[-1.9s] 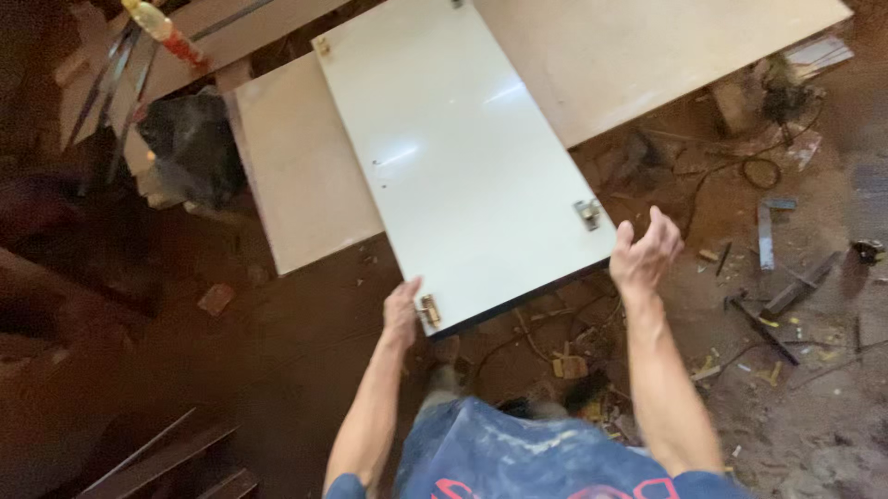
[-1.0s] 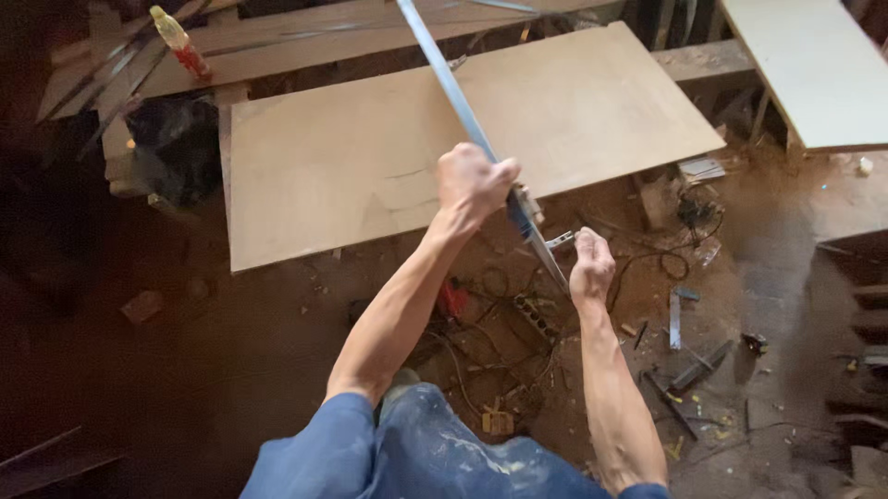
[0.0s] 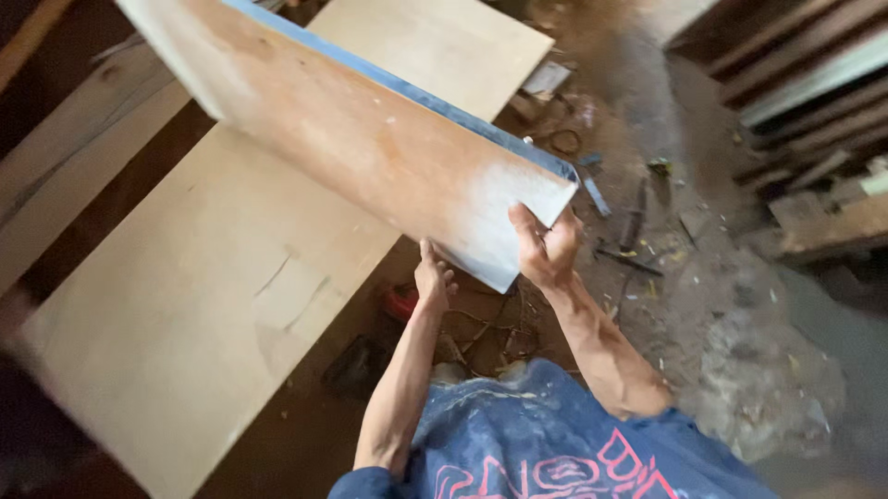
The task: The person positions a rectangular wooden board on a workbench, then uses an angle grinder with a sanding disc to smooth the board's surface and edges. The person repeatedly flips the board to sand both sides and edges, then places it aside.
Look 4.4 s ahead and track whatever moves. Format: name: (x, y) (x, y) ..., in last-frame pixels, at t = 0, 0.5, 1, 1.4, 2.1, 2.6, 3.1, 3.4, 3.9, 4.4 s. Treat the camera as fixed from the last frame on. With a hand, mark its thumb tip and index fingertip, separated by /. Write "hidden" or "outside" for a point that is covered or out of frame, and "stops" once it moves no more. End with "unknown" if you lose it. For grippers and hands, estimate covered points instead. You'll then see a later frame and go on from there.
hinged wooden board, white on one side and brown on the other: (354, 132) (391, 84) (435, 85) (461, 101) (480, 118) (453, 98) (435, 81) (436, 59) (441, 45) (436, 49)
left hand: (425, 239)/(438, 252) (441, 221)/(455, 229) (451, 219)/(463, 227) (455, 210)/(461, 220) (455, 213)/(459, 214) (451, 191)/(471, 204) (450, 184)/(464, 193) (441, 162)/(452, 173) (443, 152)/(447, 163) (440, 168)/(451, 166)
right hand: (518, 207)/(529, 186) (573, 115)/(568, 118) (593, 82)/(585, 77) (583, 103)/(570, 111) (573, 65)/(579, 73) (550, 52)/(567, 79) (553, 59)/(574, 90) (560, 53)/(577, 85) (564, 51)/(581, 77) (460, 106)/(464, 71)

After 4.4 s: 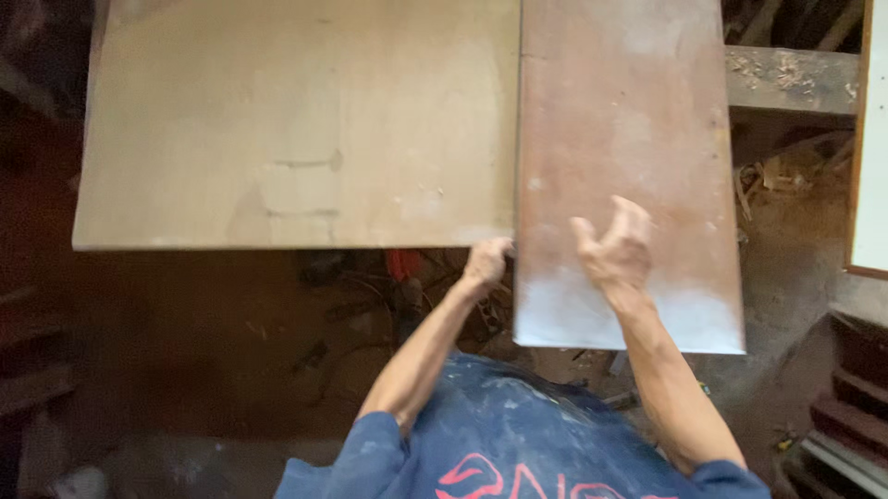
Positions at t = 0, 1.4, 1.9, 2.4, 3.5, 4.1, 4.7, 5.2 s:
hinged wooden board, white on one side and brown on the other: (624, 146) (617, 166) (625, 295) (632, 260) (615, 175) (613, 160) (622, 138) (622, 138)
left hand: (507, 239)/(520, 244) outside (483, 268)/(484, 274) (503, 274)/(524, 286) (507, 288)/(485, 272) (518, 285)/(480, 268) (497, 248)/(466, 227) (508, 127)/(496, 91)
right hand: (577, 223)/(618, 197) (516, 154)/(524, 115) unknown

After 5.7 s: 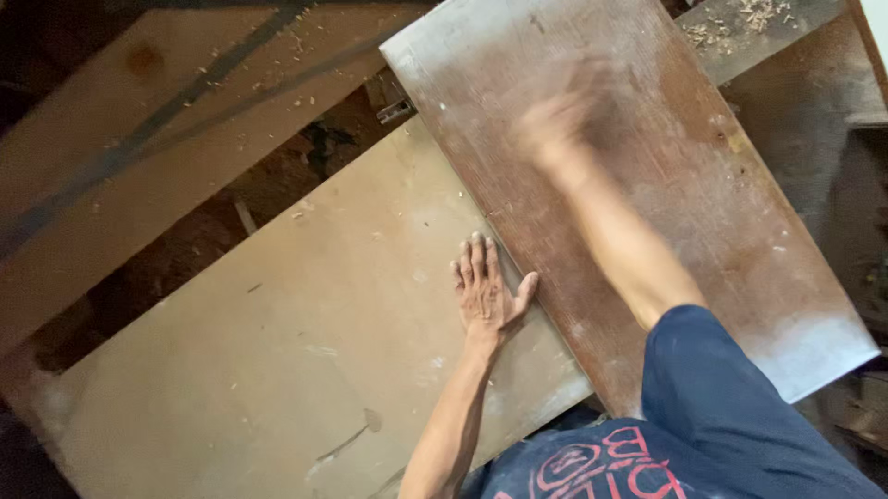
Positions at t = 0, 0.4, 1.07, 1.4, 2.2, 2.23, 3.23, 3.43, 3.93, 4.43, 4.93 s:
left hand: (533, 277)/(485, 240) (533, 276)/(483, 238) (537, 276)/(485, 238) (536, 277)/(485, 239) (534, 277)/(486, 240) (534, 275)/(487, 238) (649, 399)/(642, 374) (639, 444)/(619, 420) (560, 466)/(554, 468) (560, 474)/(553, 473) (578, 481)/(568, 470)
right hand: (502, 94)/(532, 53) (427, 86)/(440, 37) outside (386, 97)/(380, 46) (607, 16)/outside (591, 56)/(636, 19) outside unknown

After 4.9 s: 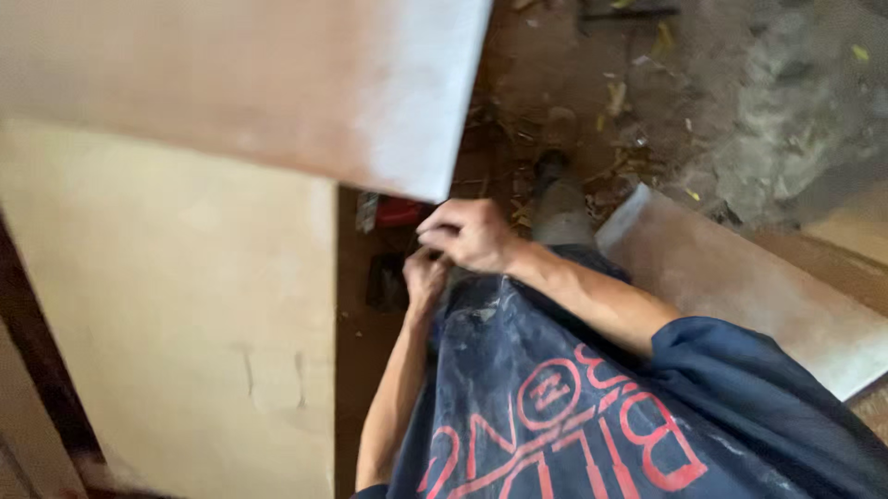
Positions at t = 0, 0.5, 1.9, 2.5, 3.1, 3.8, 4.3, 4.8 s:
red and gray angle grinder with sanding disc: hidden hidden (583, 200) (578, 252) (546, 271) (726, 186) (606, 149) outside
left hand: (455, 251)/(448, 249) (614, 143)/(606, 138) (540, 248)/(536, 250) (565, 288)/(546, 280) (566, 313)/(549, 288) (721, 265)/(645, 228) (662, 238)/(571, 201) (271, 113)/(255, 94)
right hand: (430, 246)/(433, 238) (688, 175)/(682, 178) (565, 216)/(589, 208) (568, 263)/(568, 255) (547, 288)/(538, 269) (836, 216)/(710, 180) (683, 134)/(587, 136) outside

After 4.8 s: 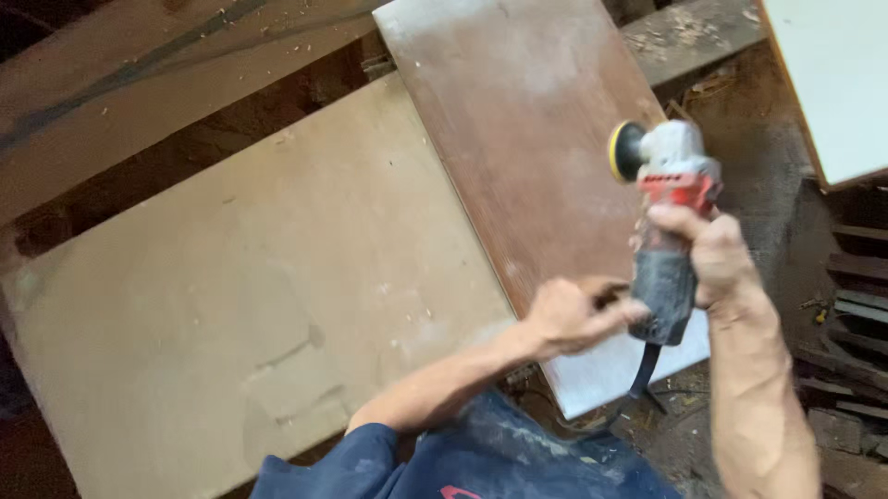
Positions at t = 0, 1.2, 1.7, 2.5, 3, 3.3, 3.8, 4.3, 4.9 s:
red and gray angle grinder with sanding disc: (669, 222) (516, 34) (709, 203) (866, 433) (568, 54) (453, 16) (438, 13) (448, 8) (421, 13)
left hand: (628, 308)/(604, 278) (469, 126)/(449, 100) (524, 341)/(556, 364) outside (454, 200)/(454, 184) (452, 167)/(437, 125) (451, 156)/(438, 125) stops
right hand: (659, 215)/(652, 203) (514, 5)/(506, 18) (772, 172)/(728, 162) outside/(856, 398) (543, 51)/(556, 40) (433, 18)/(444, 11) (416, 18)/(436, 13) (428, 10)/(446, 7) (402, 15)/(418, 11)

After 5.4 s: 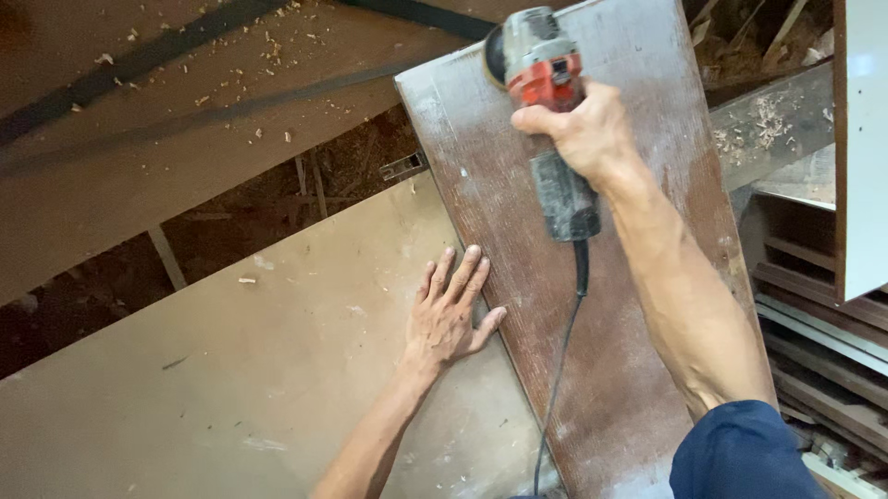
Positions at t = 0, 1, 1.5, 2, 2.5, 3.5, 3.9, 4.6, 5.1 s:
red and gray angle grinder with sanding disc: (551, 122) (505, 127) (628, 79) (682, 215) (703, 257) (664, 277) (648, 294) (668, 491) outside
left hand: (502, 311)/(483, 261) (503, 310)/(484, 260) (504, 306)/(484, 256) (551, 79)/(513, 19) (617, 40)/outside (551, 71)/(520, 14) (459, 106)/(414, 62) (544, 465)/(547, 445) outside
right hand: (521, 118)/(539, 105) (476, 132)/(499, 114) (606, 71)/(611, 65) (683, 200)/(671, 173) (707, 243)/(697, 211) (670, 265)/(654, 236) (680, 278)/(636, 258) outside/(634, 443) outside

